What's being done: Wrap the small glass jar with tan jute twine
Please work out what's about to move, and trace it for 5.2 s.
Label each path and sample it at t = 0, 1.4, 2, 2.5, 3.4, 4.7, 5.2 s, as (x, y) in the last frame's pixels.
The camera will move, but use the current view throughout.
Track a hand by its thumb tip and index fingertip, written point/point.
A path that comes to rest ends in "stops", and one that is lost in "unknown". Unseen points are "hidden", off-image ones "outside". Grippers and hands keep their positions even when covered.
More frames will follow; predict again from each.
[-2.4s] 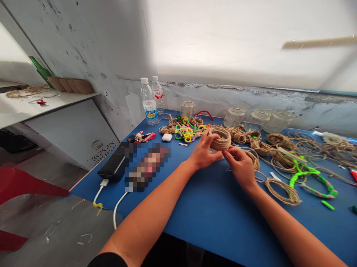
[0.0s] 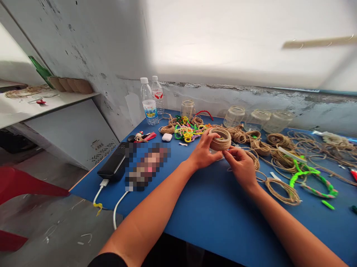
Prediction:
left hand: (223, 154)/(220, 138) (221, 154)/(217, 139) (222, 155)/(218, 139) (222, 154)/(217, 138) (223, 155)/(217, 138) (222, 155)/(215, 132) (223, 154)/(212, 129)

